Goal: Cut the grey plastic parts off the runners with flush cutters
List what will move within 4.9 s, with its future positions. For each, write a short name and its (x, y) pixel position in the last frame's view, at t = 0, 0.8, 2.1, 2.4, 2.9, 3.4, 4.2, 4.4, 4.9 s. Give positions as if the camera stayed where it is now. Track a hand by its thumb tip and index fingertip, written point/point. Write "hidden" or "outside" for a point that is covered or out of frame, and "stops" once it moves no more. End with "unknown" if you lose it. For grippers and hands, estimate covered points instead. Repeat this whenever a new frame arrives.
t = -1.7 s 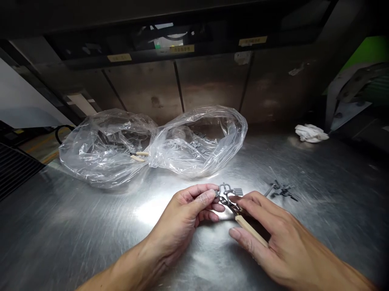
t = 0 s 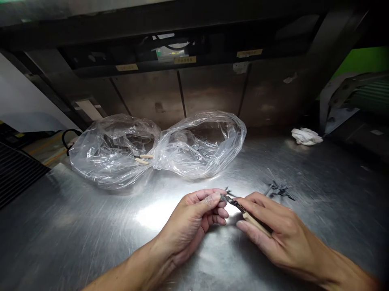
flush cutters with cream handles: (248, 215) (275, 188) (271, 185) (262, 209) (254, 212) (253, 210) stops
grey plastic runner: (228, 195) (234, 185) stops
grey plastic runner: (283, 192) (260, 199) (234, 188) (231, 189) (231, 189) (234, 192) (238, 198) (238, 198) (241, 200)
left hand: (222, 195)/(227, 194) (227, 200)/(228, 201) (232, 206)/(230, 202) (226, 200)/(226, 193) (224, 198)/(223, 193) (224, 197)/(223, 193) (227, 200)/(226, 197) (227, 200)/(227, 197) (229, 201)/(230, 201)
right hand: (245, 224)/(230, 204) (274, 196)/(266, 186) (250, 192)/(254, 181) (256, 215)/(246, 201) (251, 218)/(239, 206) (250, 214)/(236, 200) (249, 216)/(245, 212) (250, 214)/(248, 215) (253, 212)/(253, 217)

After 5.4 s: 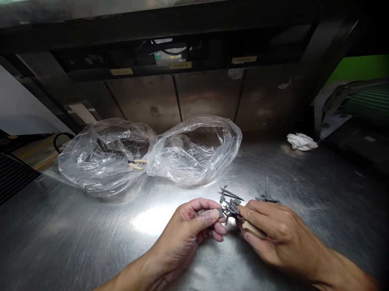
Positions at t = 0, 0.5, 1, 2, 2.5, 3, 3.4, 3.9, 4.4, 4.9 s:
flush cutters with cream handles: (246, 222) (252, 211) (253, 212) (248, 225) (248, 225) (249, 224) (249, 226) (258, 202) (240, 198) (236, 205)
grey plastic runner: (229, 194) (229, 194) (229, 194) (229, 194) (229, 194) (229, 194) (229, 194) (229, 194) (228, 192) (221, 198)
grey plastic runner: (232, 209) (235, 221) (236, 210) (223, 201) (227, 205) (227, 205) (228, 206) (239, 226) stops
small grey plastic parts: hidden (201, 212) hidden hidden hidden hidden hidden (220, 211) (208, 220) hidden
left hand: (222, 212)/(223, 209) (206, 201)/(210, 207) (225, 214)/(229, 223) (217, 213)/(219, 202) (219, 215)/(223, 205) (222, 216)/(225, 207) (222, 218)/(225, 209) (219, 215)/(223, 206) (214, 212)/(218, 211) (214, 202)/(220, 206)
right hand: (248, 225)/(238, 224) (246, 217)/(239, 209) (243, 216)/(237, 210) (249, 232)/(233, 216) (243, 230)/(228, 213) (249, 227)/(240, 224) (250, 228)/(239, 227) (251, 207)/(243, 204) (242, 201)/(231, 192) (241, 210)/(227, 202)

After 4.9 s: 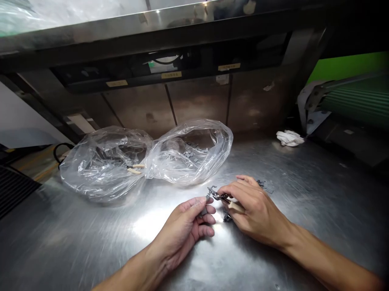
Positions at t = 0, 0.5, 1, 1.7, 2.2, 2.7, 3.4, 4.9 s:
flush cutters with cream handles: (228, 200) (235, 212) (237, 213) (239, 216) (239, 215) (249, 196) (262, 173) (248, 185)
grey plastic runner: (213, 194) (212, 192) (218, 198) (220, 204) (224, 204) (234, 209) (247, 215) (247, 215)
grey plastic runner: hidden (257, 185) (257, 185) (257, 185) (257, 185) (257, 185) (257, 184) (220, 207)
left hand: (208, 199)/(213, 202) (208, 201)/(211, 207) (213, 204)/(215, 216) (215, 208)/(215, 218) (213, 207)/(214, 217) (203, 202)/(206, 211) (206, 207)/(211, 217) (213, 204)/(213, 215)
right hand: (233, 204)/(219, 197) (236, 215)/(224, 206) (235, 217)/(223, 208) (239, 217)/(226, 214) (238, 215)/(230, 216) unknown

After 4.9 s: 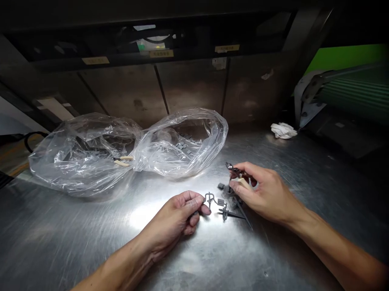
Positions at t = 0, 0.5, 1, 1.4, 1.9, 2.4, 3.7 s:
flush cutters with cream handles: (241, 177) (236, 198) (233, 208) (233, 207) (233, 210) (233, 211) (246, 206)
grey plastic runner: (212, 200) (209, 187) (211, 188) (213, 192) (215, 195) (215, 197) (226, 206)
left hand: (205, 197)/(205, 209) (201, 193)/(205, 195) (203, 195)/(207, 196) (205, 198)/(209, 200) (208, 200)/(212, 200) (209, 202)/(213, 204) (199, 191)/(199, 202)
right hand: (235, 182)/(231, 175) (238, 199)/(225, 191) (233, 215)/(219, 212) (233, 212)/(223, 213) (234, 214)/(222, 214) (236, 215)/(222, 214) (240, 212)/(234, 212)

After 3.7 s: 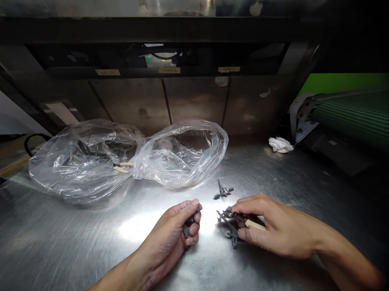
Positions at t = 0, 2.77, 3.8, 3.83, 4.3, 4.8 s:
flush cutters with cream handles: (247, 221) hidden (238, 229) (238, 229) (238, 229) (243, 223)
grey plastic runner: (227, 220) (214, 210) (219, 216) (219, 216) (219, 218) (234, 235)
small grey plastic parts: (189, 224) (194, 233) (194, 240) (194, 240) (194, 240) (195, 237)
left hand: (201, 203)/(200, 214) (211, 219)/(212, 209) (214, 223)/(216, 215) (214, 223)/(216, 215) (214, 225)/(216, 217) (212, 222)/(216, 211)

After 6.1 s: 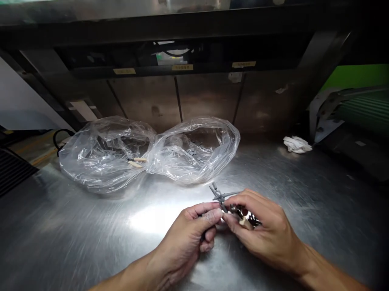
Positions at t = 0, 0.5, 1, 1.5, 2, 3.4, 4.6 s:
flush cutters with cream handles: (244, 218) (249, 219) (240, 222) (242, 222) (243, 224) (243, 221) (228, 178)
grey plastic runner: (220, 196) (217, 195) (222, 198) (226, 200) (226, 203) (226, 202) (219, 201)
left hand: (226, 211)/(225, 215) (218, 203)/(215, 209) (217, 209)/(217, 199) (221, 210)/(218, 201) (222, 212)/(221, 205) (221, 210)/(219, 204) (205, 201)/(209, 205)
right hand: (231, 216)/(226, 210) (238, 219)/(226, 207) (239, 225)/(230, 223) (238, 226)/(228, 219) (240, 226)/(235, 229) (238, 223)/(231, 229) (228, 183)/(226, 187)

